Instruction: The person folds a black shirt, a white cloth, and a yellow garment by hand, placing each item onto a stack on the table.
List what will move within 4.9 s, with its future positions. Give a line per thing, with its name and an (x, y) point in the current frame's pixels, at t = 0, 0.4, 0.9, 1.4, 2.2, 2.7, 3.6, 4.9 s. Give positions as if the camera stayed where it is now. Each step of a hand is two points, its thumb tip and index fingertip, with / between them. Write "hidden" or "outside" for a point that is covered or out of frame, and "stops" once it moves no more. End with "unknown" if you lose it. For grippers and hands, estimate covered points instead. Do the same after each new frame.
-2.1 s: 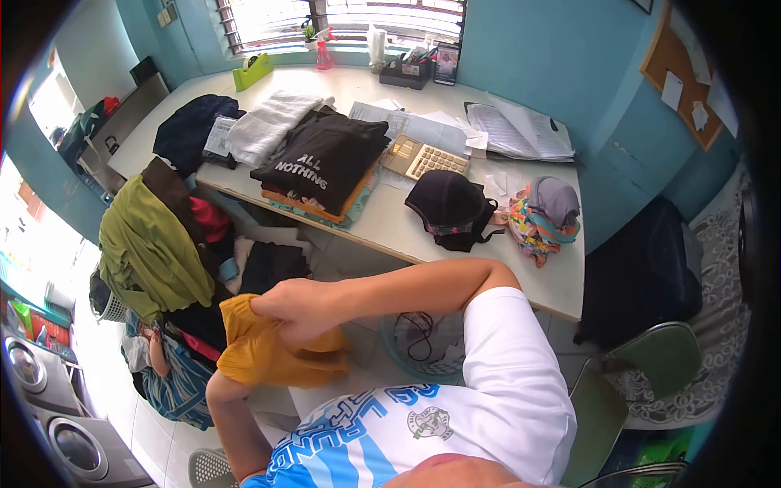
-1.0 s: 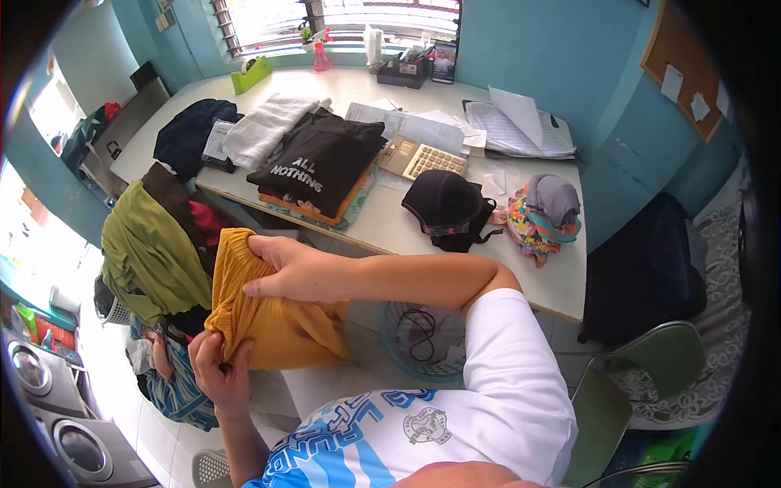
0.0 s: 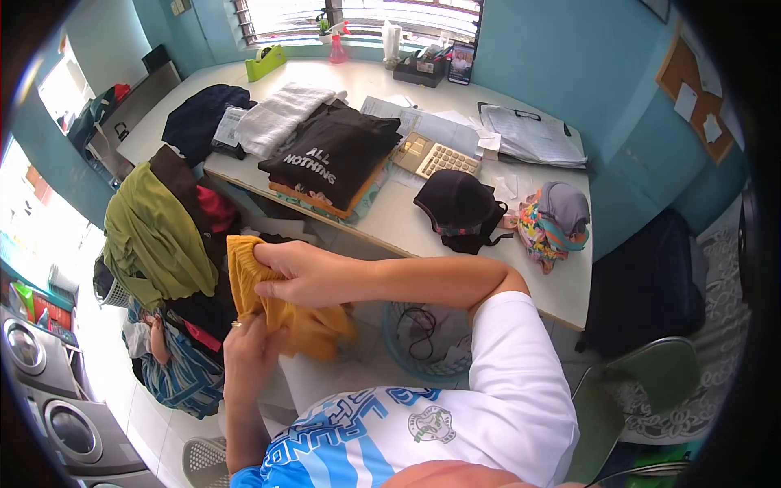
yellow shorts: (283, 315) (275, 322) (278, 296) (284, 318) (240, 354) (215, 364) (128, 327) (174, 401)
left hand: (280, 337)/(270, 320) (308, 355)/(303, 335) (287, 347)/(280, 332) (274, 330)/(251, 299) (119, 337)/(144, 336) (160, 411)/(141, 389) (66, 325)/(64, 321) (162, 371)/(129, 342)
right hand: (261, 293)/(270, 279) (263, 317)/(271, 301) (256, 262)/(279, 250) (266, 285)/(273, 273) (306, 368)/(318, 344) (266, 320)/(270, 301) (144, 222)/(140, 202) (122, 350)/(133, 333)

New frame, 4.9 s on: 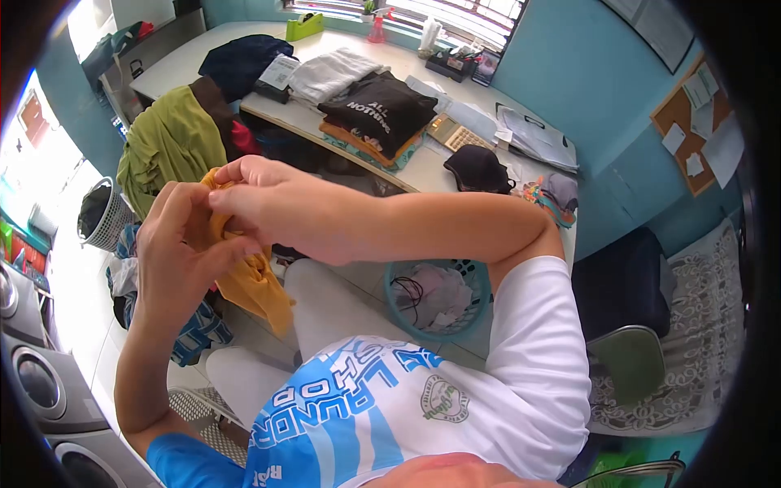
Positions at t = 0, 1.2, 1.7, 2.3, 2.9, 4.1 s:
yellow shorts: (250, 278) (284, 249) (312, 293) (321, 300) (323, 296) (322, 303)
left hand: (244, 242)/(213, 203) (254, 318)/(253, 291) (345, 358)/(328, 341) (344, 361)/(330, 349) (343, 358)/(329, 347) (357, 371)/(364, 355)
right hand: (214, 200)/(215, 198) (333, 289)/(304, 277) (345, 328)/(327, 313) (344, 273)/(337, 283) (352, 262)/(346, 267) (345, 235)/(347, 222)

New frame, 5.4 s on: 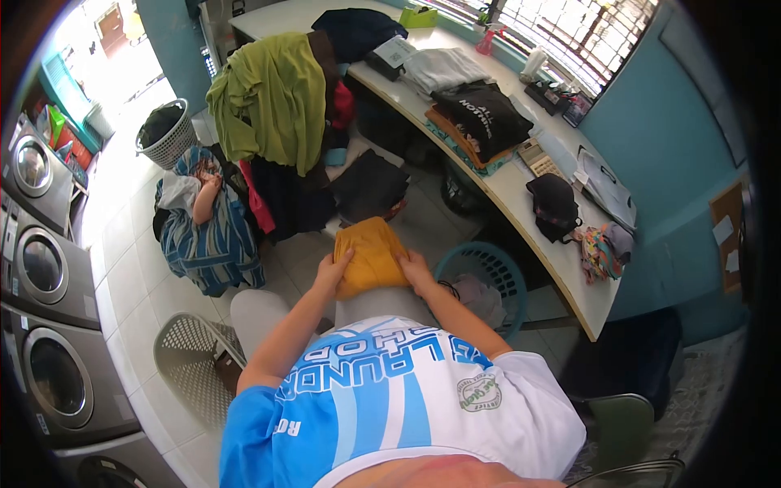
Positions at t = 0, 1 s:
left hand: (351, 249)/(344, 254) (354, 247)/(356, 242)
right hand: (396, 252)/(396, 255) (410, 237)/(411, 229)

